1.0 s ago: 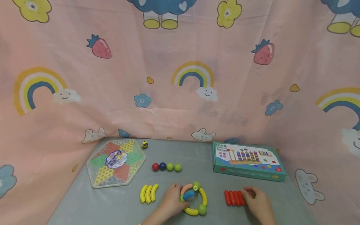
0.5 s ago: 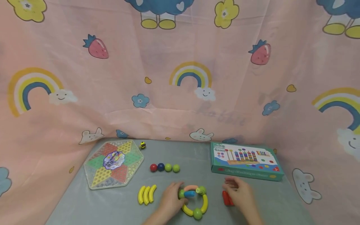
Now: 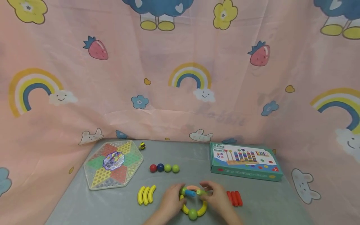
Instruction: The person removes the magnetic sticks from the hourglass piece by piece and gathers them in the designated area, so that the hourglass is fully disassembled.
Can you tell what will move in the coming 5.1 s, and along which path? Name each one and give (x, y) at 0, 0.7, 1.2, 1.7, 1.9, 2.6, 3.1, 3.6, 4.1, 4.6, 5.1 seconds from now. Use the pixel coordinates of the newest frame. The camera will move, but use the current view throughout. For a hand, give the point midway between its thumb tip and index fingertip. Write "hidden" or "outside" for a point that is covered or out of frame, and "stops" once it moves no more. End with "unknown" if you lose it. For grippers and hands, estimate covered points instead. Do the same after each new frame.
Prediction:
light green straight magnetic stick: (200, 192) (203, 187) (219, 183) (229, 184) (233, 184) (244, 191) (241, 194) (243, 197) stops
blue straight magnetic stick: (190, 193) (190, 192) (192, 193) (194, 192) (195, 191) (198, 191) stops
yellow curved magnetic stick: (202, 209) (202, 211) (200, 214) (194, 214) (194, 214) (189, 212) (185, 210) stops
yellow curved magnetic stick: (184, 207) (183, 203) (183, 199) (184, 193) (184, 191) (190, 188) (191, 188) (192, 188) stops
pink curved magnetic stick: (192, 187) (194, 189) (199, 192) (202, 195) (203, 195) (205, 202) (203, 205) (203, 206) (203, 206) (203, 206) (201, 210)
green magnetic ball: (193, 214) (191, 215) (188, 216) (183, 206) (183, 203) (183, 197) (182, 194) (183, 192) (183, 192) (183, 192) (184, 189)
green magnetic ball: (183, 191) (185, 190) (188, 189) (193, 187) (195, 186) (201, 189) (202, 192) (203, 193) (203, 193) (203, 193) (205, 195)
green magnetic ball: (204, 194) (204, 197) (207, 203) (205, 208) (205, 209) (199, 213) (194, 215) (193, 214) (193, 214) (193, 214) (190, 212)
left hand: (191, 192) (190, 191) (193, 195) (192, 197) (192, 197) (192, 195) (190, 192) (189, 195) (192, 192) (195, 199) (197, 199)
right hand: (205, 189) (206, 185) (222, 180) (232, 183) (236, 182) (248, 192) (247, 195) (250, 195) (248, 192) (227, 187) (206, 192)

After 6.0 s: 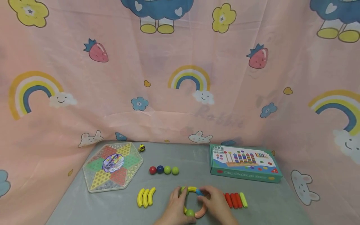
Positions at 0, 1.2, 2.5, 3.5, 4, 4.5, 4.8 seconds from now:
blue straight magnetic stick: (199, 193) (249, 194) hidden (248, 199) stops
yellow curved magnetic stick: (185, 209) (182, 205) (182, 206) (182, 205) (182, 206) (177, 205) (165, 195)
left hand: (197, 201) (192, 204) (192, 206) (192, 205) (192, 207) (187, 206) (175, 194)
right hand: (203, 193) (252, 194) (227, 187) (204, 202) stops

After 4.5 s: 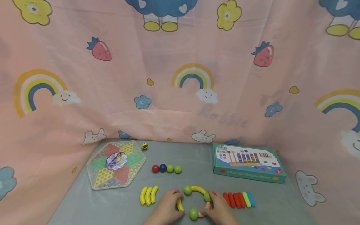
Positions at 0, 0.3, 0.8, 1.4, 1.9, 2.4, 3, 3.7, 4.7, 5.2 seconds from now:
yellow curved magnetic stick: (180, 204) (168, 193) (159, 196) stops
green magnetic ball: (188, 190) (188, 190) (188, 190) (189, 190) (188, 190) (189, 191) (186, 183) (188, 169) stops
green magnetic ball: (193, 214) (193, 215) (193, 214) (193, 214) (193, 215) (194, 216) (195, 216) (195, 216) (194, 217) (204, 219)
left hand: (189, 205) (177, 193) (169, 195) (180, 190) (194, 191) (197, 192) (193, 183) (194, 168) (201, 184) (202, 195)
right hand: (207, 201) (207, 202) (208, 202) (209, 201) (209, 200) (210, 200) (211, 200) (211, 200) (210, 199) (209, 194)

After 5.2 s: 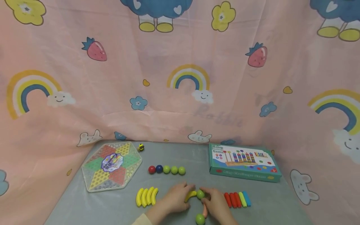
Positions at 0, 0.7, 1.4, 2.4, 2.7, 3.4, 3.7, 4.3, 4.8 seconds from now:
yellow curved magnetic stick: (191, 195) (191, 195) (186, 197) (163, 193) (159, 195) stops
pink curved magnetic stick: (205, 211) (205, 210) (204, 209) (204, 208) (204, 208) (203, 201) (200, 198) (198, 199) (197, 199)
green magnetic ball: (201, 194) (198, 193) (199, 192) (199, 192) (199, 192) (198, 192) (190, 194) (188, 197) (187, 199)
green magnetic ball: (200, 219) (201, 219) (200, 217) (200, 217) (200, 217) (200, 217) (205, 214) stops
left hand: (199, 196) (197, 196) (195, 198) (173, 193) (170, 195) (180, 198) (191, 199) stops
right hand: (206, 194) (203, 193) (203, 192) (203, 191) (203, 191) (205, 204) (204, 200) stops

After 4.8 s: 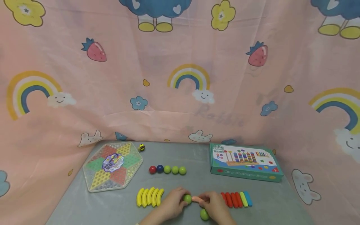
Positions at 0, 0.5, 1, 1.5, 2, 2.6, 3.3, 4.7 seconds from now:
pink curved magnetic stick: (197, 199) (199, 199) (198, 199) (198, 199) (198, 199) (200, 201) (189, 198) (170, 194)
green magnetic ball: (187, 199) (187, 188) (190, 170) stops
green magnetic ball: (204, 214) (205, 214) (205, 215) (205, 215) (205, 215) (206, 213) (207, 205) (207, 206)
left hand: (195, 198) (194, 187) (197, 169) (198, 168) (198, 169) (204, 200) (193, 200) (181, 194)
right hand: (203, 201) (204, 199) (204, 200) (205, 201) (204, 200) (206, 209) (208, 205) (208, 206)

